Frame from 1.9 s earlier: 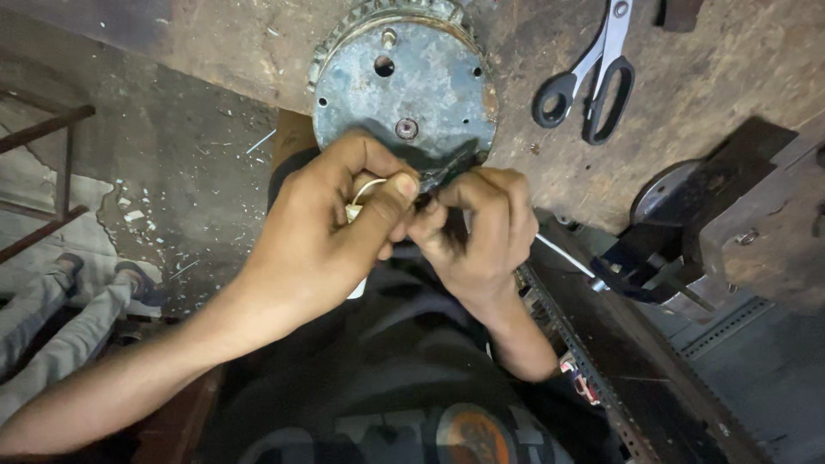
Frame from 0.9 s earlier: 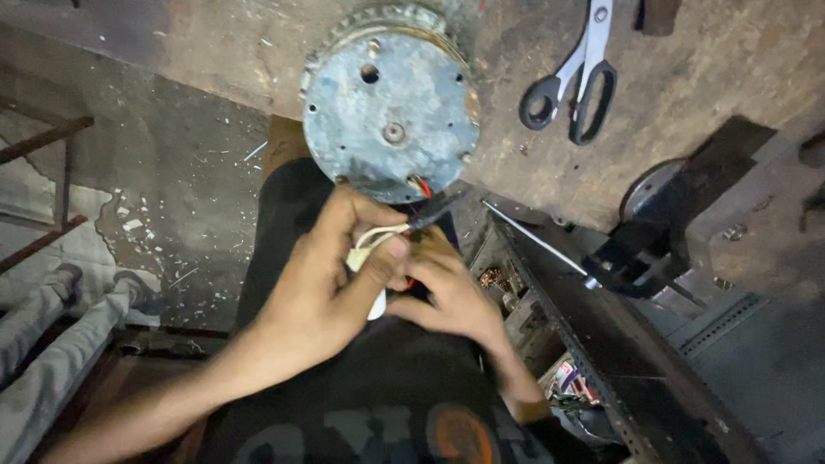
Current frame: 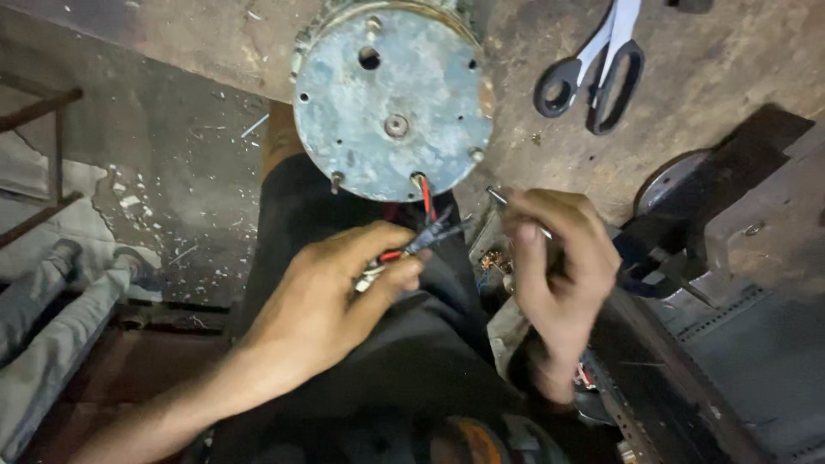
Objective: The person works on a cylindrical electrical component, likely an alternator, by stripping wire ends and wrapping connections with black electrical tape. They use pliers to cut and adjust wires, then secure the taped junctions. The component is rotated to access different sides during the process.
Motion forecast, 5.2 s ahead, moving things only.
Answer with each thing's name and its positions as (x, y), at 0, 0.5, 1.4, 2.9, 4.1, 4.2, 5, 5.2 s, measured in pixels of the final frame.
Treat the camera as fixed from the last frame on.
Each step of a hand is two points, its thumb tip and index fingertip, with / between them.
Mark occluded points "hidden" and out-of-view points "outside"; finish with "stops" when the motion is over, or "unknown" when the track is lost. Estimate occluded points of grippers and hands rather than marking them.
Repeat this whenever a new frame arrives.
black-handled scissors: (608, 41) (608, 41) hidden (499, 229) (526, 226) (528, 229) (577, 304) (578, 313)
taped wire bundle with white capacitor: (415, 242) (437, 236) (444, 204) (449, 186) (453, 186) (454, 186) (456, 191) (452, 194)
long thin red wire: (407, 228) (367, 198) hidden (473, 160) (485, 154) (487, 152) (488, 164) (483, 167)
left hand: (413, 272)/(411, 246) (413, 255)/(419, 224) (436, 219)/(467, 202) (454, 196)/(473, 203) (453, 201)/(476, 176) (455, 200)/(477, 177) (459, 200)/(476, 203) (458, 203)/(475, 206)
right hand: (523, 220)/(525, 191) (472, 218)/(474, 206) unknown

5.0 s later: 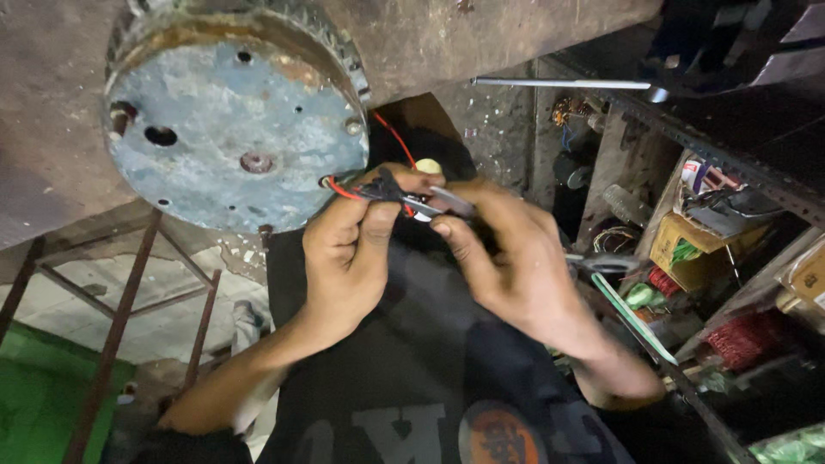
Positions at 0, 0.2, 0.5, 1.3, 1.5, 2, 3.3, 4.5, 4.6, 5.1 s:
black-handled scissors: (567, 259) (569, 272) (589, 250) (464, 197) (483, 223) (480, 213) (620, 267) (774, 223) (776, 219) (796, 184)
taped wire bundle with white capacitor: (384, 192) (383, 196) (364, 194) (369, 195) (378, 199) (378, 206) stops
long thin red wire: (396, 138) (395, 144) (396, 144) (389, 148) (383, 145) (385, 153) (379, 167) hidden hidden hidden
left hand: (391, 202)/(415, 183) (394, 203)/(417, 187) (383, 205)/(406, 186) (383, 210)/(402, 178) (381, 217)/(401, 176) (384, 218)/(409, 193) (379, 225)/(404, 190) (388, 223)/(396, 211) stops
right hand: (438, 227)/(443, 197) (436, 221)/(439, 198) (422, 227)/(439, 200) (455, 223)/(430, 199) (447, 244)/(433, 213) (441, 237)/(428, 210) (442, 247)/(435, 214) (438, 248)/(458, 221) (437, 246)/(459, 220) (461, 240)/(485, 211)

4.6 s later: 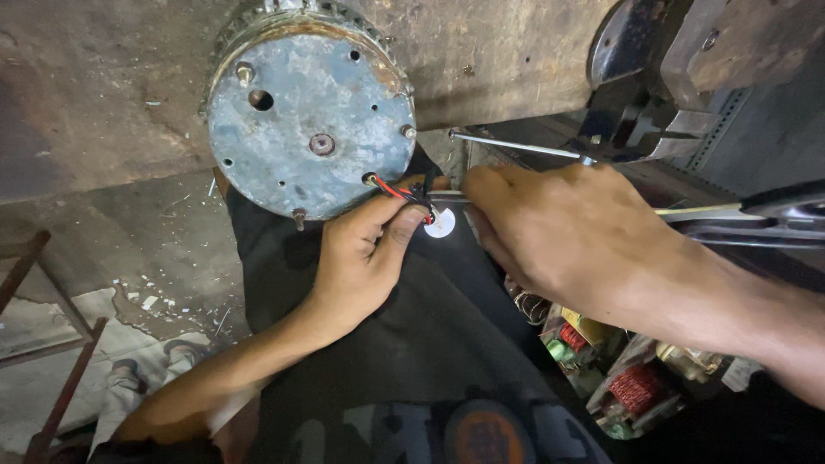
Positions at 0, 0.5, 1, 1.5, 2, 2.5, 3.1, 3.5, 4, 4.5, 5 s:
black-handled scissors: (690, 219) (699, 199) (688, 197) (670, 175) (543, 60) (517, 25) stops
taped wire bundle with white capacitor: (418, 200) (417, 200) (417, 201) (416, 201) (411, 232) (433, 228) (415, 228) (406, 232) (383, 220) (388, 211) (397, 221)
left hand: (419, 212)/(423, 205) (419, 211)/(422, 204) (417, 211)/(420, 186) (415, 210)/(420, 182) (438, 263)/(418, 217) (423, 258)/(413, 244) (408, 255)/(396, 234) (386, 245)/(390, 232) (385, 250)/(379, 236) (382, 246)/(378, 240) (379, 232)/(378, 217)
right hand: (475, 219)/(492, 201) (487, 222)/(504, 201) (506, 216)/(489, 189) (452, 212)/(485, 195) outside (462, 221)/(447, 182) (436, 239)/(431, 206) (430, 242)/(422, 231) (396, 235)/(411, 196) (398, 219)/(411, 203) (407, 245)/(408, 211)

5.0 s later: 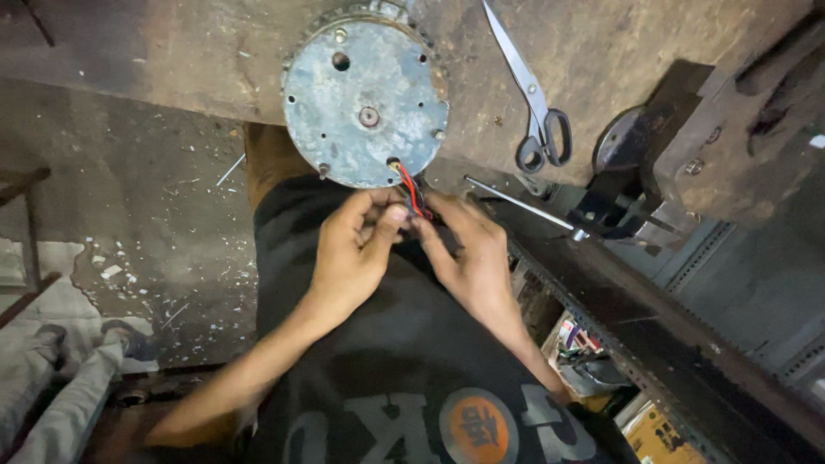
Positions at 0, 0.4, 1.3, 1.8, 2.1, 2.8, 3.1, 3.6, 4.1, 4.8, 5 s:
taped wire bundle with white capacitor: (416, 204) (412, 202) (442, 222) (460, 204) (495, 265) (526, 253) (514, 239) (496, 222) (474, 151) stops
long thin red wire: hidden hidden hidden hidden hidden hidden hidden hidden hidden (412, 254) (373, 238)
left hand: (397, 208)/(400, 198) (398, 202)/(398, 195) (417, 223)/(425, 211) (491, 270)/(520, 242) (494, 279)/(514, 256) (504, 271)/(497, 266) (538, 276)/(540, 232) (484, 226)/(499, 208) (417, 221)/(404, 180) (394, 269)/(401, 254) (300, 290)/(314, 280)
right hand: (419, 226)/(430, 196) (429, 216)/(429, 196) (458, 224)/(466, 203) (480, 257)/(491, 233) (505, 262)/(508, 246) (553, 233)/(541, 210) (550, 228)/(536, 213) (521, 244)/(513, 235) (469, 206)/(489, 194) (450, 193)/(437, 222) (457, 159)/(447, 186)

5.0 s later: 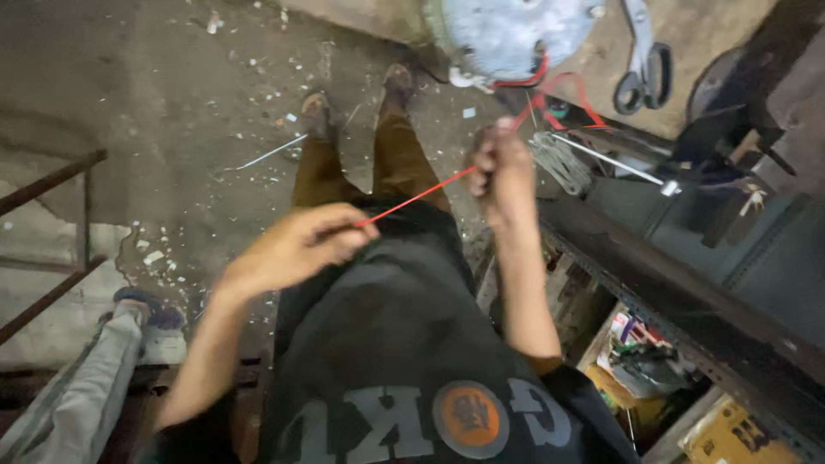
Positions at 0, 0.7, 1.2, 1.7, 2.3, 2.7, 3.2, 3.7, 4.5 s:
taped wire bundle with white capacitor: (544, 93) (544, 93) (544, 93) (536, 163) (552, 166) (580, 128) (518, 136) (506, 182) (489, 160)
long thin red wire: (419, 196) (316, 262) (402, 195) (465, 146) (512, 143) (509, 133) (483, 158) (463, 138) (460, 160)
left hand: (347, 236)/(359, 231) (281, 272)/(273, 247) (455, 219)/(464, 224) (500, 187)/(514, 164) (545, 229)/(574, 211) (530, 192)/(541, 189) (489, 172)/(485, 141) (500, 184)/(516, 157) (490, 163)/(491, 150)
right hand: (506, 126)/(494, 153) (347, 270)/(342, 249) (465, 251)/(470, 235) (563, 170)/(575, 140) (589, 199)/(600, 186) (631, 156)/(656, 152) (520, 146)/(555, 122) (526, 192)/(535, 180) (494, 203)/(504, 193)

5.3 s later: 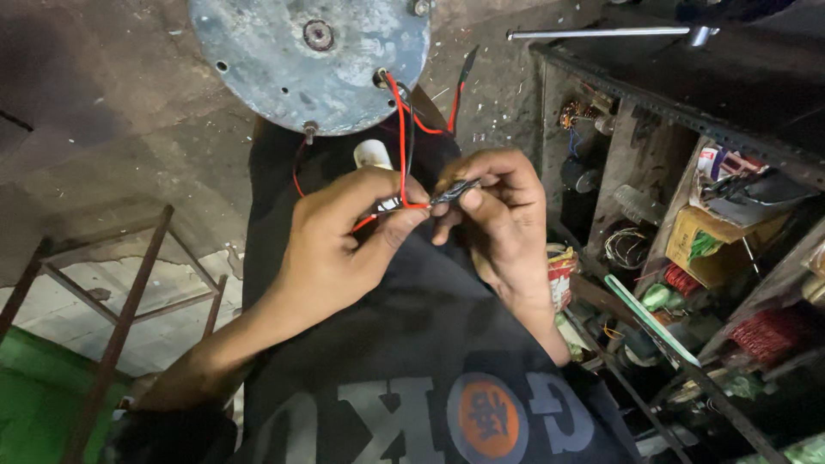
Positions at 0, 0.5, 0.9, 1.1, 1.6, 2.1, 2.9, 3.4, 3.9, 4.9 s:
taped wire bundle with white capacitor: (410, 196) (384, 132) (402, 122) (410, 119) (421, 136) (423, 128) (445, 125) (461, 133) (447, 164) (491, 157)
long thin red wire: (299, 184) (235, 184) (267, 177) (273, 169) (364, 194) (280, 166) (303, 162) (290, 186) (268, 189) (321, 163)
left hand: (416, 213)/(408, 193) (422, 209)/(436, 159) (429, 199)/(414, 168) (420, 189)/(406, 160) (426, 185)/(426, 155) (426, 160)/(416, 147) (437, 157)/(420, 142) (452, 203)/(428, 125) (440, 187)/(447, 160) (491, 193)/(492, 135)
right hand: (469, 192)/(471, 174) (458, 188)/(466, 170) (445, 184)/(443, 168) (450, 177)/(443, 164) (442, 196)/(457, 165) (451, 178)/(455, 168) (444, 201)/(462, 196) (524, 186)/(502, 207) (531, 162)/(518, 175) (502, 161)/(492, 144)

